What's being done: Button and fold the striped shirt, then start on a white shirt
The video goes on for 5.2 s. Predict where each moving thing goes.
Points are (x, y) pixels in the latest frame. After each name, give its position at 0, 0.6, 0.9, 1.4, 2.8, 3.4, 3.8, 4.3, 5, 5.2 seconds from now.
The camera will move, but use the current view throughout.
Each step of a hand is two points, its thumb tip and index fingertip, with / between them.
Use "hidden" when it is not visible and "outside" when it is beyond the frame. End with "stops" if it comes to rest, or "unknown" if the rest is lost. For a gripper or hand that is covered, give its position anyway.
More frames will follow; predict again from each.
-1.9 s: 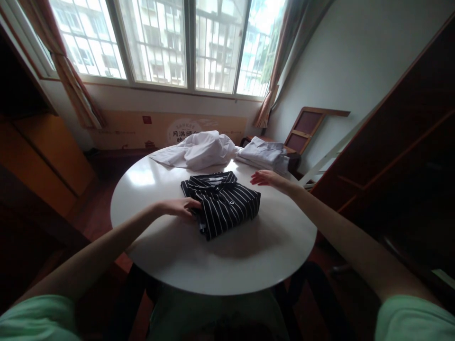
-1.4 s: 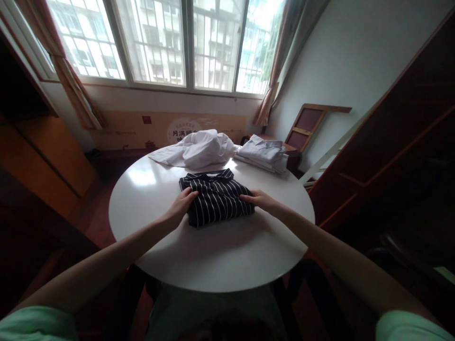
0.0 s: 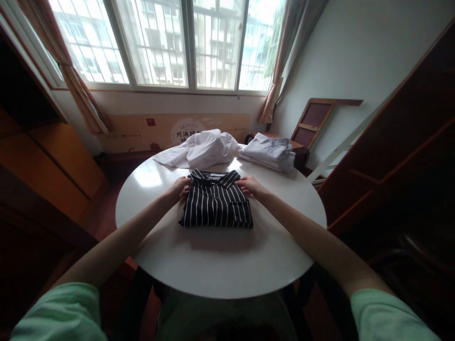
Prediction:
black striped shirt: (216, 201) (216, 205) (216, 204) (216, 203) (229, 203) (258, 242) (251, 239) (247, 227) (245, 210) (240, 210)
left hand: (193, 183)/(193, 178) (213, 195)/(208, 184) (200, 183)/(200, 178) (187, 227)/(189, 221) (220, 189)/(220, 190) (236, 196)/(237, 192) (209, 191)/(207, 189) (188, 191)/(184, 191) (222, 256)/(233, 241) (251, 275)/(267, 256)
right hand: (234, 184)/(238, 183) (217, 193)/(218, 183) (224, 189)/(222, 181) (247, 219)/(253, 226) (253, 187)/(255, 183) (322, 212)/(311, 207) (281, 236)/(276, 221) (287, 223)/(283, 222) (223, 193)/(226, 191) (212, 193)/(216, 186)

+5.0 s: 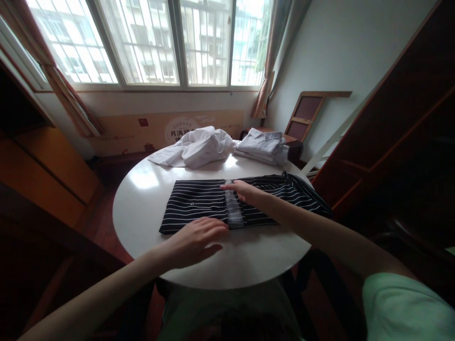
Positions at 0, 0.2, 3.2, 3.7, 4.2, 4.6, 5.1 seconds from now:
black striped shirt: (242, 204) (237, 204) (245, 195) (208, 206) (225, 206) stops
left hand: (221, 248)/(231, 233) (250, 264)/(264, 245) (241, 212)/(238, 196) (236, 217)/(243, 209) unknown
right hand: (219, 188)/(222, 186) (208, 188)/(212, 182) unknown

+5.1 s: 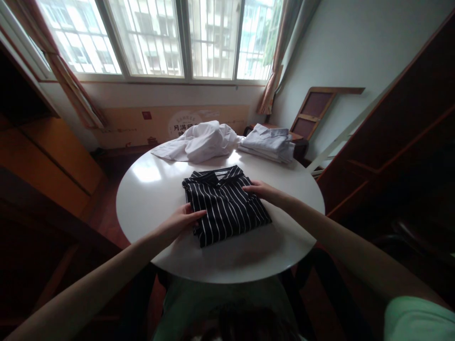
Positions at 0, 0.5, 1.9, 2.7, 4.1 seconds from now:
black striped shirt: (226, 205) (220, 202) (219, 200) (218, 199) (215, 194)
left hand: (206, 209)/(205, 207) (188, 206)/(189, 214) (179, 221)/(177, 226) (184, 194)/(187, 198) (192, 169)/(195, 154)
right hand: (240, 188)/(240, 189) (254, 205)/(255, 212) (258, 226)/(256, 227) (255, 194)/(250, 199) (244, 170)/(243, 162)

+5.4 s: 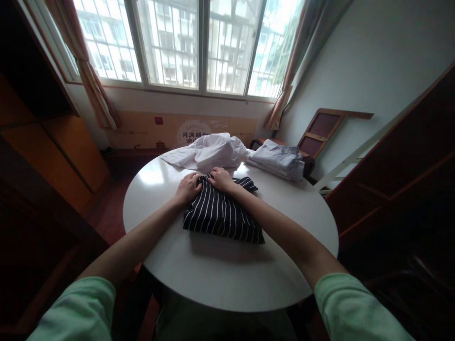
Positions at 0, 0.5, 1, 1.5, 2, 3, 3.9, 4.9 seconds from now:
black striped shirt: (222, 210) (225, 207) (226, 208) (228, 205) (224, 205) (244, 211) (288, 146) (287, 155)
left hand: (201, 184)/(202, 178) (198, 204)/(188, 213) (194, 217)/(188, 227) (225, 220)/(230, 206) (221, 241)/(232, 214) (225, 204)/(226, 207) (280, 151)/(277, 153) (217, 157)/(216, 153)
right hand: (209, 179)/(209, 177) (248, 192)/(248, 197) (258, 224)/(267, 234) (237, 226)/(232, 210) (226, 190)/(229, 175) unknown

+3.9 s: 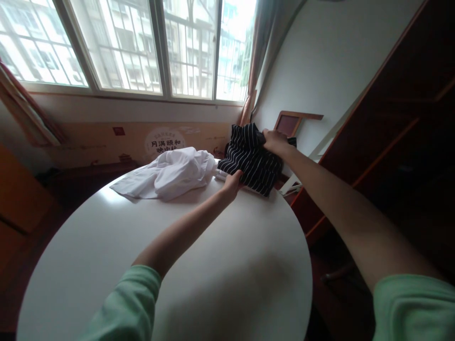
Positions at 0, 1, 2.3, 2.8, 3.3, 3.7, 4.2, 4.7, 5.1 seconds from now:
white shirt: (173, 174) (169, 177) (178, 257) (177, 246) (177, 249) (187, 252) (191, 252) (190, 244) (190, 252)
left hand: (244, 172)/(241, 173) (176, 182)/(176, 177) (186, 210)/(194, 200) (169, 190)/(170, 191) (163, 190)/(162, 191) (153, 197)/(154, 199) (153, 201)/(155, 204) stops
right hand: (264, 144)/(264, 137) (234, 166)/(230, 161) (217, 208)/(215, 202) (226, 207)/(221, 204) (230, 202)/(229, 202) (242, 208)/(237, 204) stops

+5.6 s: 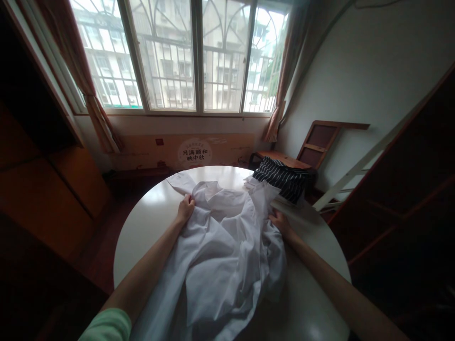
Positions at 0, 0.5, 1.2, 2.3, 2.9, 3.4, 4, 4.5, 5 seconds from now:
white shirt: (217, 256) (219, 251) (217, 256) (223, 262) (215, 272) (213, 271) (209, 268) (243, 272) (240, 262)
left hand: (192, 201)/(195, 201) (192, 201)/(194, 199) (194, 201)/(193, 197) (160, 193)/(165, 193) (222, 236)/(221, 236) (190, 206)/(192, 199) (197, 210)/(194, 212) (174, 184)/(170, 188) (182, 187)/(177, 189)
right hand: (269, 216)/(266, 214) (269, 215)/(265, 213) (274, 216)/(269, 216) (289, 211)/(284, 211) (274, 212)/(274, 215) (291, 214)/(292, 210) (285, 240)/(276, 236) (352, 190)/(363, 188) (288, 207)/(290, 202)

